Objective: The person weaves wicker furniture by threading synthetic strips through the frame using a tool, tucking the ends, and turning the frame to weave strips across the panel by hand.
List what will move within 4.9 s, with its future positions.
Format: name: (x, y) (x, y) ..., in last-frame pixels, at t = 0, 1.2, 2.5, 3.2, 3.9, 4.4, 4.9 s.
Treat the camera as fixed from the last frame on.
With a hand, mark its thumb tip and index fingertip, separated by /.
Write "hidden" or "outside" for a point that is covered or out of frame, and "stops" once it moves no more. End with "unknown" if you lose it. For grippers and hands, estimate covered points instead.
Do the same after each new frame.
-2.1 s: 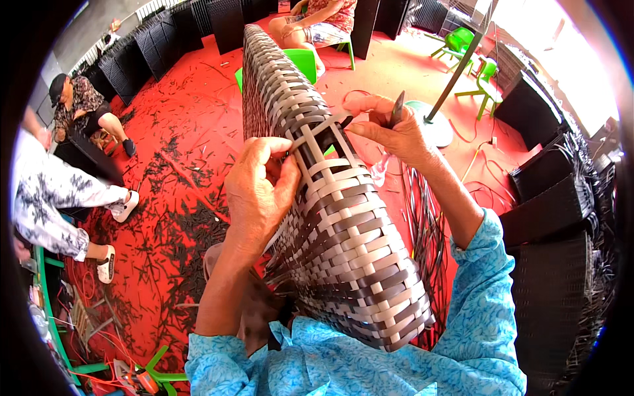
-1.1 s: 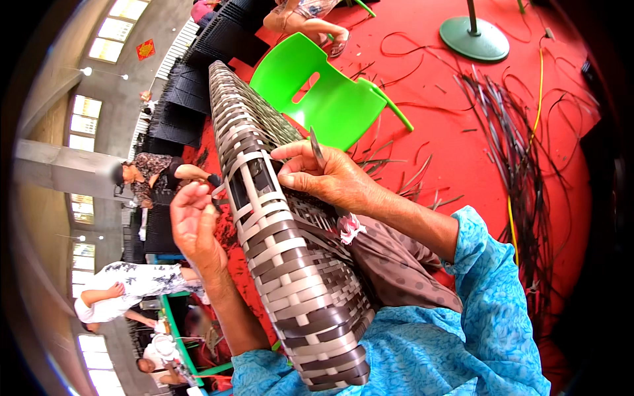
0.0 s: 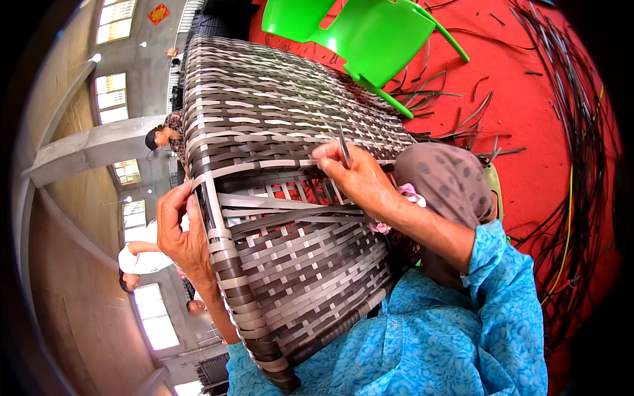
woven wicker panel frame: (282, 198) (223, 267) (266, 246) (262, 234) (284, 232) (297, 238) (316, 233)
metal weaving tool with pink ribbon: (348, 161) (193, 204) (203, 238) (200, 228) (211, 227) (211, 230) hidden
light gray wicker strip: (248, 166) (200, 209) (313, 195) (338, 174) (319, 206) (343, 197) (343, 197)
left hand: (187, 196)/(185, 182) (183, 231)/(173, 225) (286, 213)/(294, 218) (309, 199)/(320, 198) (303, 235)/(292, 210) (327, 229)/(323, 218) (346, 235)/(348, 222)
right hand: (319, 159)/(313, 155) (184, 221)/(185, 212) (213, 226)/(214, 222) (212, 226)/(212, 204) (225, 223)/(218, 201) (220, 229)/(216, 199) (226, 220)/(225, 195)

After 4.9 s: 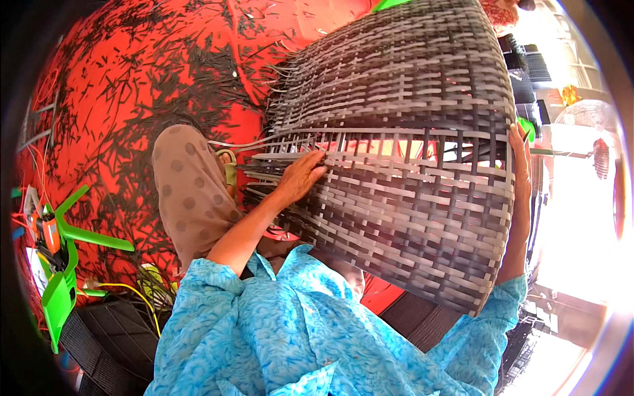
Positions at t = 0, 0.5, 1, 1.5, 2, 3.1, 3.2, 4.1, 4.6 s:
woven wicker panel frame: (396, 158) (381, 150) (387, 127) (412, 135) (397, 116) (398, 144) (385, 147) (373, 166) (385, 141)
left hand: (330, 167)/(329, 151) (265, 164)/(263, 168) (253, 185)/(255, 190) (256, 190)/(259, 192) (246, 141)/(248, 153) (217, 25)/(213, 53) (223, 31)/(204, 53) (194, 85)/(182, 79) (210, 93)/(190, 94)
right hand: (522, 138)/(519, 122) (521, 134)/(510, 124) (513, 121)/(499, 119) (524, 128)/(508, 126) (522, 144)/(508, 138) (456, 197)/(442, 190) (457, 193)/(443, 185) (439, 222)/(426, 212) (441, 203)/(427, 199)

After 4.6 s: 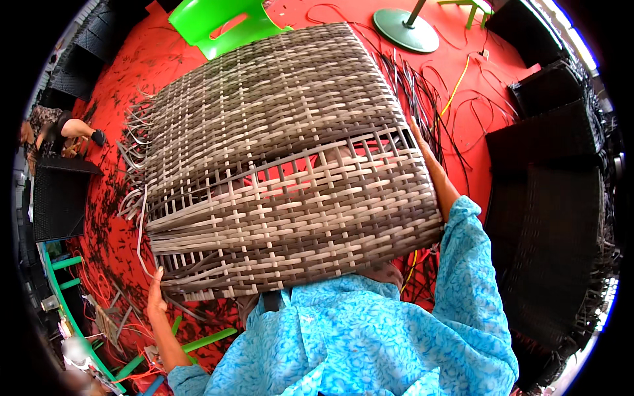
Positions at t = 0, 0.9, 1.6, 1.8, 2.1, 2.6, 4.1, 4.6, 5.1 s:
woven wicker panel frame: (282, 163) (284, 168) (290, 178) (295, 175) (292, 168) (289, 157) (301, 136) stops
light gray wicker strip: (263, 166) (263, 166) (263, 166) (263, 166) (263, 166) (258, 165) (254, 152) (226, 214) (406, 96)
dark brown wicker strip: hidden hidden hidden hidden hidden hidden (380, 116) (365, 125) (366, 110)
left hand: (159, 266)/(161, 264) (151, 268)/(157, 267) (159, 283)/(157, 271) (160, 280)/(157, 272) (157, 272)/(161, 269) (150, 261)/(152, 267) (139, 197)/(144, 186) (83, 250)/(80, 243) (297, 207)/(300, 198)
right hand: (423, 139)/(408, 145) (443, 185)/(415, 186) (446, 201)/(417, 195) (449, 196)/(420, 190) (444, 183)/(416, 185) (442, 175)/(449, 164) (324, 153)/(326, 145) (340, 167)/(342, 162) (321, 219)/(307, 145)

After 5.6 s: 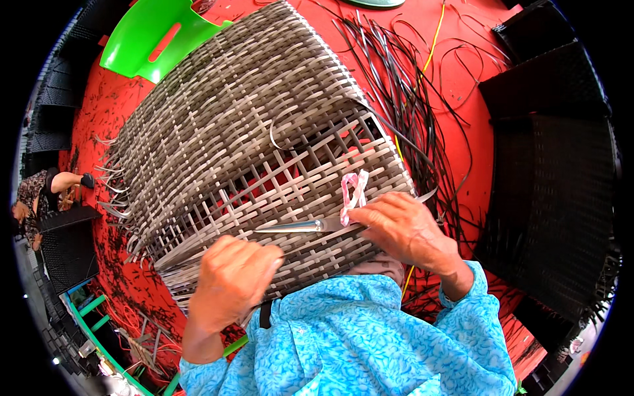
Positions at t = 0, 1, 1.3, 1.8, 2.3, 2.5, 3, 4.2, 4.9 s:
light gray wicker strip: (317, 223) (328, 140) (335, 150) (323, 166) stops
dark brown wicker strip: (391, 129) (349, 123) (343, 119) (447, 148) (445, 120) (443, 122) (427, 100) (408, 98) (396, 103)
left hand: (269, 262)/(265, 257) (299, 125)/(300, 109) (364, 189)/(376, 180) (317, 146)/(318, 149) (313, 145)/(310, 139) (322, 145)/(322, 145) (278, 143)/(279, 147) (253, 172)/(258, 176) (243, 178)/(245, 184)
right hand: (371, 230)/(359, 213) (379, 181)/(378, 174) (353, 122)/(352, 118) (346, 126)/(349, 128) (335, 122)/(335, 123) (337, 128)/(337, 127) (308, 132)/(306, 125) (275, 170)/(276, 164) (273, 199)/(269, 183)

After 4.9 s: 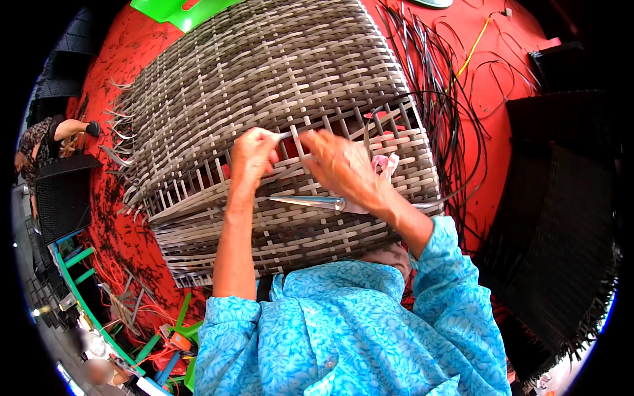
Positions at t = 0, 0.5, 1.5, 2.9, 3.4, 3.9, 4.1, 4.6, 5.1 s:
dark brown wicker strip: (451, 97) (445, 96) (414, 113) (340, 31) (336, 30) (340, 28) (341, 26) (339, 28) (346, 27)
left hand: (277, 132)/(277, 139) (257, 157)/(261, 163) (252, 169)/(253, 175) (226, 170)/(230, 173) (230, 171)/(236, 171) (229, 170)/(237, 169) (228, 169)/(237, 168) (229, 169)/(237, 168) (237, 165)/(238, 159)
right hand: (307, 159)/(306, 141) (281, 163)/(282, 156) (275, 172)/(274, 156) (247, 166)/(244, 150) (247, 156)/(255, 163) (247, 165)/(257, 167) (248, 165)/(259, 167) (250, 160)/(255, 163) (249, 162)/(254, 164)

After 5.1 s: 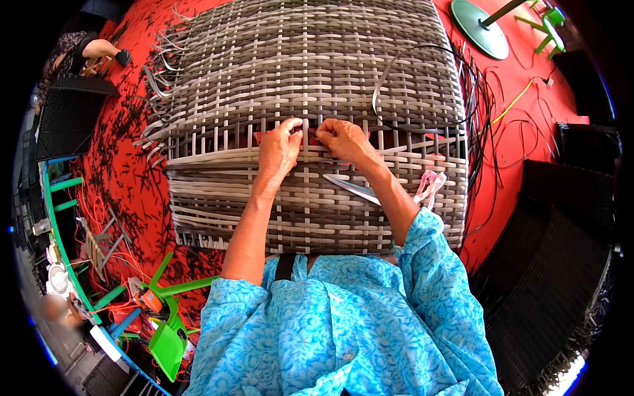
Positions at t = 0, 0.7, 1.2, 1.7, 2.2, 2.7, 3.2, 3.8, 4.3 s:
dark brown wicker strip: (446, 49) (449, 49) (447, 49) (271, 141) (265, 146) (279, 126) stops
left hand: (302, 129)/(303, 124) (278, 120)/(277, 125) (282, 115)/(279, 120) (103, 176)/(103, 182) (120, 180)/(123, 174) (350, 129)/(350, 116) (394, 149)/(393, 122) (400, 154)/(393, 119) (399, 162)/(393, 124)
right hand: (319, 130)/(319, 134) (306, 192)/(299, 178) (311, 203)/(305, 191) (384, 184)/(381, 173) (447, 139)/(449, 129) (422, 127)/(424, 108) (424, 140)/(440, 122) (445, 137)/(465, 121) (443, 140)/(464, 124)

